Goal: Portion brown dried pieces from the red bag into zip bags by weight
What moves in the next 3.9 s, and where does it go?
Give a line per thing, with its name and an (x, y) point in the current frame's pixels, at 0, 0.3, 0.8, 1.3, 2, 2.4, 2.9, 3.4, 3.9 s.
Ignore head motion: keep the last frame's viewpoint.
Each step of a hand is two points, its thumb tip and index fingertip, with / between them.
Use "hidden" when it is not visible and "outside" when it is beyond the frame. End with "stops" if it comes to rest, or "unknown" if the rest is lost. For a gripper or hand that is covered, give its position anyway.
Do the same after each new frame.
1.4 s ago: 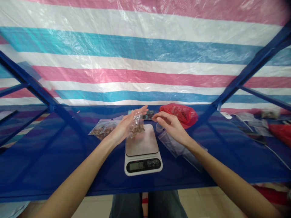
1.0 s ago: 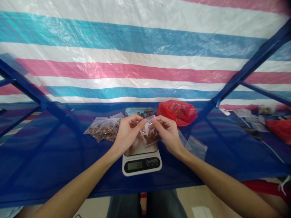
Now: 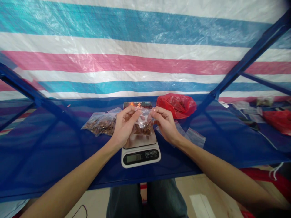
small zip bag of brown pieces: (144, 124) (143, 126) (143, 126) (93, 102) (106, 117) (104, 118) stops
left hand: (143, 110)/(142, 116) (147, 114)/(145, 116) (146, 113)/(144, 117) (90, 84)/(94, 93) (108, 107)/(107, 105) (107, 108)/(108, 108) (107, 106)/(108, 109) (103, 104)/(107, 107) (102, 104)/(106, 107)
right hand: (149, 112)/(151, 119) (144, 115)/(146, 120) (147, 116)/(150, 121) (187, 85)/(182, 89) (165, 118)/(162, 118) (164, 116)/(162, 118) (179, 103)/(174, 105) (172, 112)/(167, 114) (187, 107)/(181, 111)

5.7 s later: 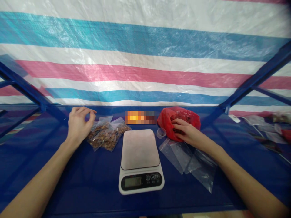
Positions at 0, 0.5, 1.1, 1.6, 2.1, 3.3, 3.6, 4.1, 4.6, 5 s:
left hand: (94, 112)/(97, 115) (95, 113)/(99, 116) (93, 112)/(97, 114) (98, 111)/(102, 114) (100, 112)/(104, 114) (104, 114)/(106, 116) stops
right hand: (175, 132)/(168, 130) (177, 130)/(169, 129) (177, 127)/(169, 127) (177, 122)/(172, 123) (176, 121)/(172, 121) (162, 132)/(157, 133) (164, 131)/(157, 132) (164, 129)/(158, 133) (161, 130)/(157, 133) (166, 126)/(158, 126)

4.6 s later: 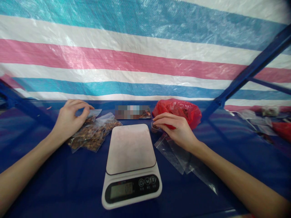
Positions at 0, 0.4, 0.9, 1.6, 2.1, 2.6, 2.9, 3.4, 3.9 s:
right hand: (157, 123)/(152, 127) (162, 119)/(154, 119) (160, 122)/(160, 126) (160, 125)/(158, 126) (164, 117)/(161, 119) (165, 122)/(156, 126) (183, 109)/(175, 110) (185, 118)/(186, 120) (184, 131)/(187, 132)

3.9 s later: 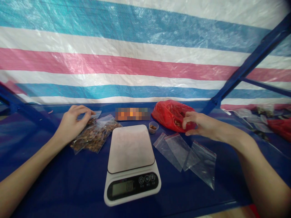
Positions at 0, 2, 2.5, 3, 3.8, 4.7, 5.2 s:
red plastic bag: (175, 116) (168, 114) (169, 112) (173, 116) stops
pinch of brown dried pieces: hidden hidden hidden (166, 103) (165, 102) (154, 119) (154, 120)
right hand: (181, 130)/(185, 131) (162, 106)/(154, 107) (166, 109)/(162, 112) (169, 105)/(163, 109) (162, 102)/(159, 105) (155, 124)/(153, 130) (156, 125)/(154, 128)

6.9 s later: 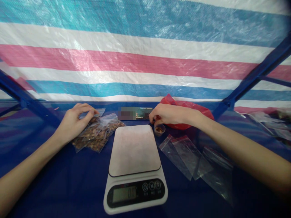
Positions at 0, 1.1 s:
right hand: (155, 125)/(153, 129) (167, 122)/(165, 125)

